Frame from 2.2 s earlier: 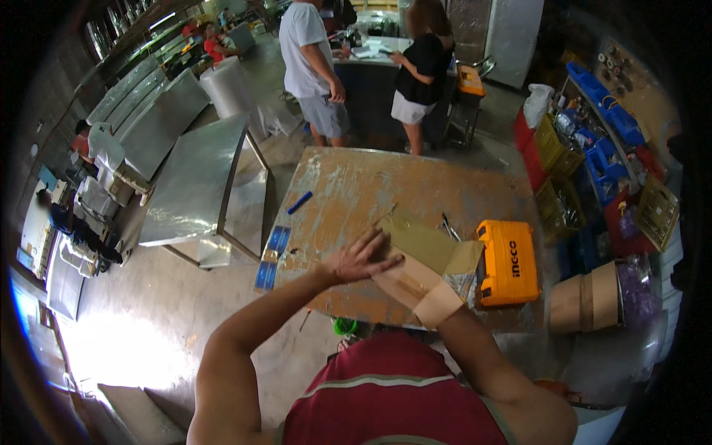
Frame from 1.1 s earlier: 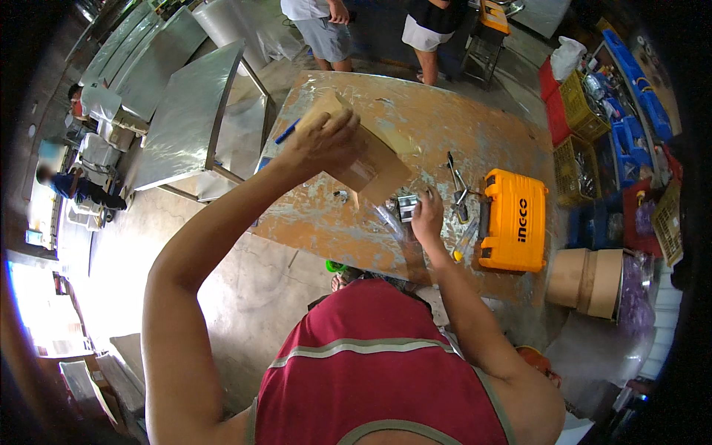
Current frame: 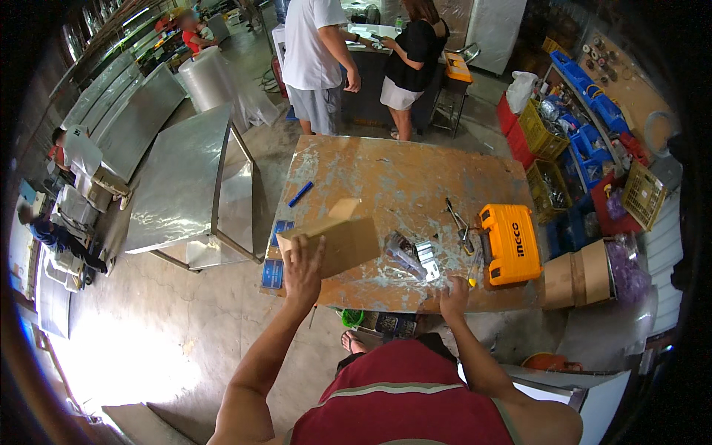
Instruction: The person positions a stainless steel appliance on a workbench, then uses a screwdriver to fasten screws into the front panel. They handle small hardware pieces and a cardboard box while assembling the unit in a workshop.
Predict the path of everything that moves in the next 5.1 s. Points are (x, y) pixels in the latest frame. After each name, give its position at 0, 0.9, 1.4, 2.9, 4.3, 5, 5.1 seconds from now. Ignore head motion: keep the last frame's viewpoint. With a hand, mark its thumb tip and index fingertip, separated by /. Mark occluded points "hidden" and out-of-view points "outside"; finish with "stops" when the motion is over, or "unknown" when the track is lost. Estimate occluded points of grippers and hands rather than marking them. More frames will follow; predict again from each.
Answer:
small brown cardboard box: (334, 243) (289, 417) outside hidden hidden hidden hidden
left hand: (312, 265)/(321, 239) (312, 444)/outside outside outside (315, 357)/(313, 353) (410, 256)/(400, 269) (402, 255)/(394, 265)
right hand: (446, 287)/(450, 276) (362, 340)/(359, 326) outside/(227, 444) outside (400, 436)/(401, 433) (468, 372)/(466, 372) (471, 355)/(469, 356)

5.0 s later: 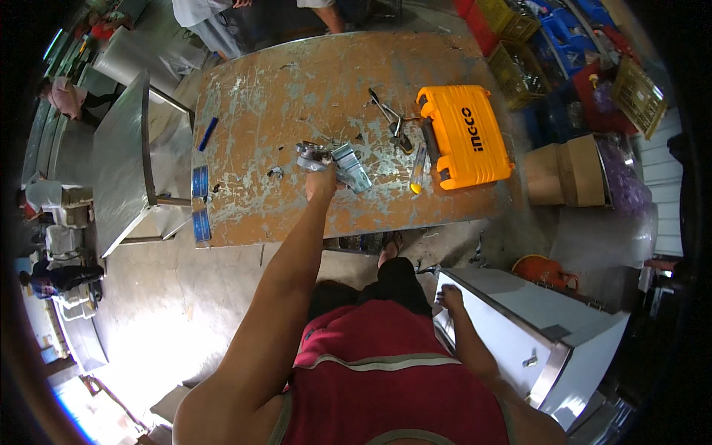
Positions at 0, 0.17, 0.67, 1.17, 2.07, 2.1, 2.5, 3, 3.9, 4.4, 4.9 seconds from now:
chrome latch handle with blue film: (315, 159) (310, 156) (241, 193) (249, 198) stops
slotted steel bracket: (352, 169) (352, 169) (352, 169) (342, 161) (358, 149) (361, 152) (308, 204) (275, 201) stops
left hand: (331, 164)/(326, 180) (319, 166)/(316, 178) (254, 212)/(236, 207) (263, 225)/(243, 218) (327, 214)/(317, 202) (328, 212)/(316, 199) (309, 219)/(296, 208) (322, 200)/(315, 195) (342, 201)/(345, 195) (341, 200)/(345, 192) (307, 168)/(313, 164)
right hand: (439, 286)/(439, 286) (438, 267)/(437, 268) (419, 229)/(420, 227) (341, 172)/(350, 145) (350, 154)/(357, 145) (350, 155)/(354, 148) (330, 197)/(329, 178) (389, 166)/(392, 166) (384, 156)/(387, 154) (366, 172)/(367, 167) (365, 167)/(366, 163)

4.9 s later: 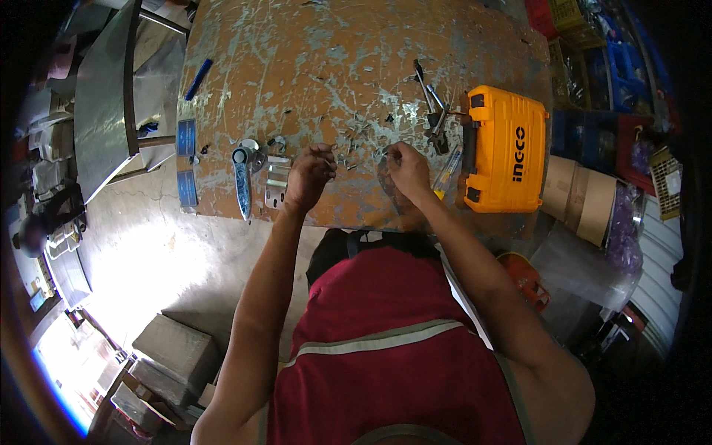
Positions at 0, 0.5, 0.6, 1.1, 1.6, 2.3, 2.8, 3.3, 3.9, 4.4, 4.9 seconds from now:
handful of small screws: hidden hidden hidden hidden hidden hidden (351, 150) (351, 150) (371, 154) (386, 150) (399, 155)
left hand: (322, 153)/(329, 145) (353, 124)/(352, 120) (352, 123)/(350, 121) (348, 146)/(342, 144) (344, 146)/(342, 146) (327, 142)/(323, 139) (332, 132)/(333, 133) (308, 120)/(318, 126) (347, 129)/(340, 125) (353, 116)/(347, 111) (351, 119)/(348, 115)
right hand: (390, 157)/(392, 151) (400, 159)/(403, 154) (400, 161)/(402, 157) (389, 155)/(391, 148) (390, 158)/(391, 151) (389, 157)/(390, 149) (382, 157)/(384, 150) (386, 149)/(389, 143) (375, 165)/(374, 156) (381, 160)/(381, 152) (400, 144)/(388, 149)

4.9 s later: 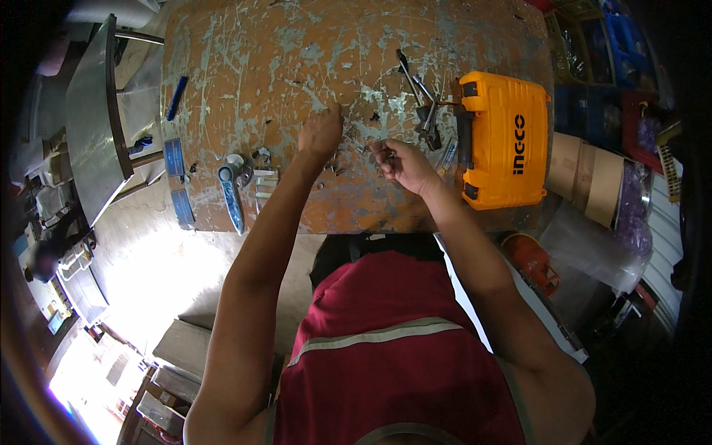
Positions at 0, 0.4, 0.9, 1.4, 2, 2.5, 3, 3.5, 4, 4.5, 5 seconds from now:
handful of small screws: (388, 155) (376, 154) (362, 130) (369, 151) (381, 137) (375, 182) (368, 146) (369, 184) (409, 171) (380, 195) (377, 192)
left hand: (336, 119)/(332, 116) (342, 128)/(335, 125) (337, 158)/(327, 155) (350, 163)/(341, 156) (335, 147)/(328, 140) (361, 192)/(352, 179) (329, 172)/(323, 166) (350, 184)/(342, 173) (325, 172)/(327, 169) (346, 204)/(339, 197) (292, 195)/(292, 196)
right hand: (389, 143)/(377, 148) (374, 139)/(362, 145) (359, 130)/(355, 126) (366, 140)/(360, 145) (378, 139)/(382, 132) (375, 160)/(364, 171) (360, 153)/(369, 145) (372, 162)/(364, 172) (397, 168)/(398, 168) (371, 178)/(366, 185) (375, 171)/(364, 183)

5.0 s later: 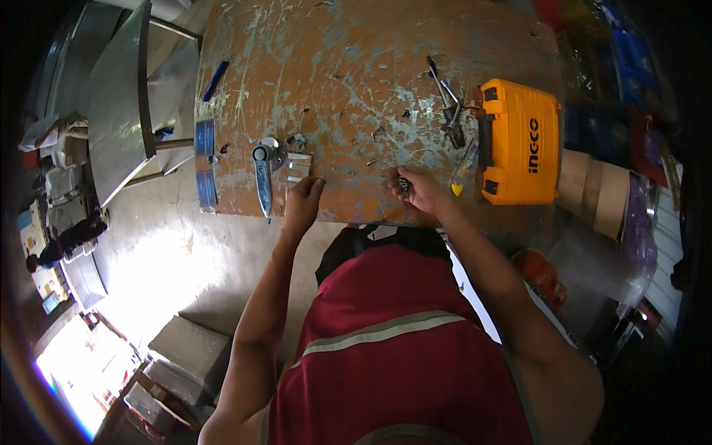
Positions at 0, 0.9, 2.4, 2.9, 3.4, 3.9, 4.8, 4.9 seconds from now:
handful of small screws: (404, 185) (402, 255) hidden hidden hidden hidden hidden hidden
screwdriver with black and yellow handle: (451, 117) (451, 117) (451, 117) (451, 117) (448, 122) (450, 206) (446, 268) (439, 272)
left hand: (323, 181)/(322, 183) (296, 251)/(294, 253) (323, 207)/(331, 204) (337, 169)/(344, 159) (317, 198)/(310, 190) (330, 166)/(329, 156) (353, 156)/(355, 149) (345, 151)/(347, 148)
right hand: (402, 166)/(391, 176) (401, 247)/(399, 243) (453, 191)/(451, 186) (462, 134)/(466, 124) (446, 147)/(461, 124) (449, 217)/(444, 211) (446, 261)/(446, 255) (443, 264)/(443, 259)

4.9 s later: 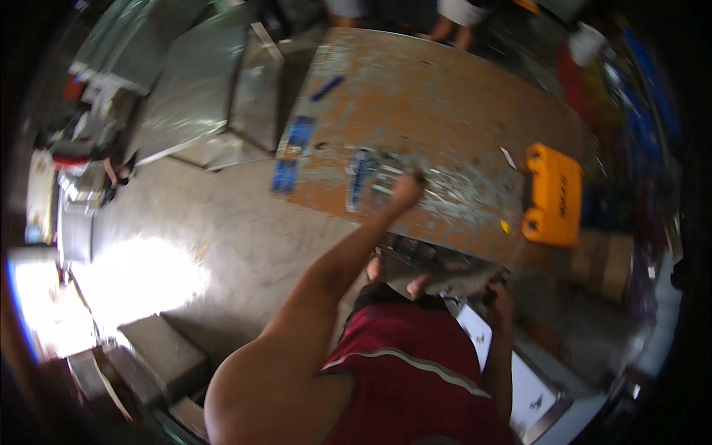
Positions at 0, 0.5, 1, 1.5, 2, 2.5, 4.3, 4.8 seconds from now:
screwdriver with black and yellow handle: (494, 285) (499, 295) (541, 401) hidden outside outside outside outside
left hand: (421, 182)/(421, 182) (415, 179)/(411, 171) (433, 168)/(433, 175) (516, 325)/(512, 325) (502, 436)/(503, 433) outside outside outside
right hand: (493, 284)/(493, 281) (481, 300)/(479, 297) (514, 395)/(526, 387) outside outside outside outside outside

